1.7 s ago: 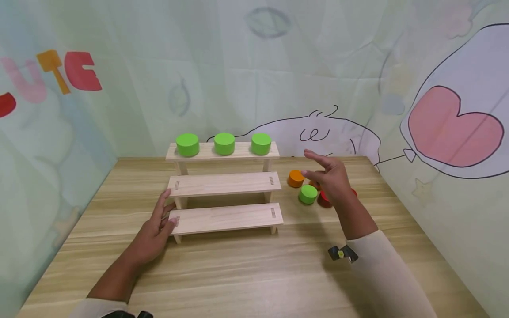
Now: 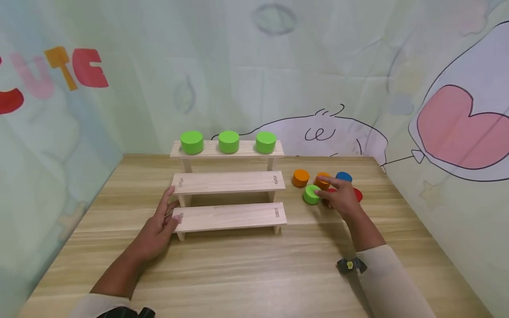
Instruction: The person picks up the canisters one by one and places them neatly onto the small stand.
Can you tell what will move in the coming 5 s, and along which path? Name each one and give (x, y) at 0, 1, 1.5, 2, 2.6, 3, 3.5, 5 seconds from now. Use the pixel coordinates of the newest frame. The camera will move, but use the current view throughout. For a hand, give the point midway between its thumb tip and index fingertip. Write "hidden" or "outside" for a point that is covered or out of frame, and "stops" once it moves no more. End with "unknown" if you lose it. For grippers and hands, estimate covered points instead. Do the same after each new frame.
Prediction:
green round canister: (312, 194) (312, 194) (312, 195) (312, 195) (312, 194) (312, 191) (313, 185) (291, 162)
right hand: (305, 184) (301, 192) (300, 195) (300, 195) (300, 193) (301, 189) (302, 181) (278, 163)

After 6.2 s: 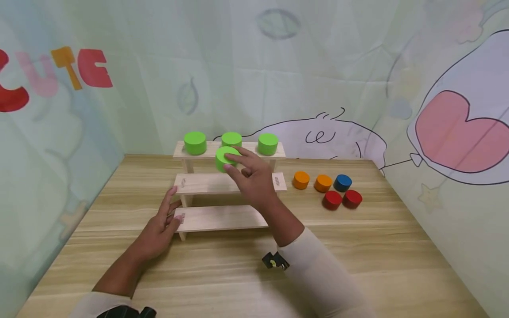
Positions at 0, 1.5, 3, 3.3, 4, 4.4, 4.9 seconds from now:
green round canister: (227, 159) (194, 176) stops
right hand: (216, 161) (183, 178) (194, 184) (204, 187) (242, 185) (280, 175) (301, 180)

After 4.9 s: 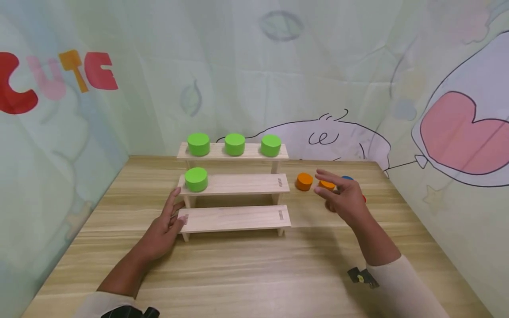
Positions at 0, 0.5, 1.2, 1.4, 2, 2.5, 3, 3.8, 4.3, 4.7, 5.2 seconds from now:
red round canister: (332, 204) (332, 204) (332, 204) (332, 204) (332, 204) (336, 201) (336, 201) (337, 201) (338, 195) (339, 189) (339, 184)
right hand: (304, 181) (317, 183) (325, 188) (325, 190) (322, 197) (322, 199) (323, 201) (323, 199) (325, 192) (328, 186) (327, 183)

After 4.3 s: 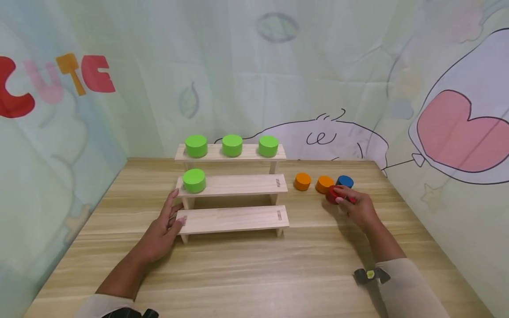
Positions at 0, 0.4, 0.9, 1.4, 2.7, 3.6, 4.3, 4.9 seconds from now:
red round canister: (336, 194) (336, 189) (335, 184) (331, 178) (289, 166) (249, 170) (234, 176) (231, 179)
right hand: (324, 192) (326, 186) (325, 183) (321, 180) (281, 168) (240, 167) (223, 176) (221, 177)

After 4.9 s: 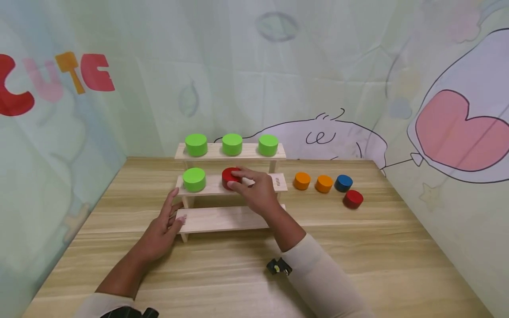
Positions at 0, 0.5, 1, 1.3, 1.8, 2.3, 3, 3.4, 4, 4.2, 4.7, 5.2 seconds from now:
right hand: (221, 177) (220, 178) (222, 178) (223, 178) (229, 175) (244, 176) (277, 177) (295, 181) (313, 181) (317, 181) (326, 182) (331, 183)

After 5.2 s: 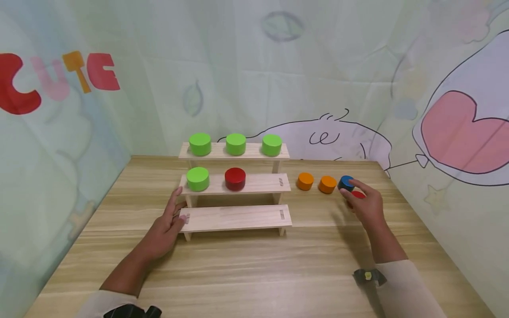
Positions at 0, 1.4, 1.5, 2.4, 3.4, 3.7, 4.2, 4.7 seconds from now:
red round canister: (357, 198) (358, 200) (358, 200) (357, 199) (354, 186) (354, 183) (353, 180) (345, 178)
right hand: (334, 183) (344, 197) (343, 197) (342, 194) (340, 182) (341, 179) (338, 176) (330, 178)

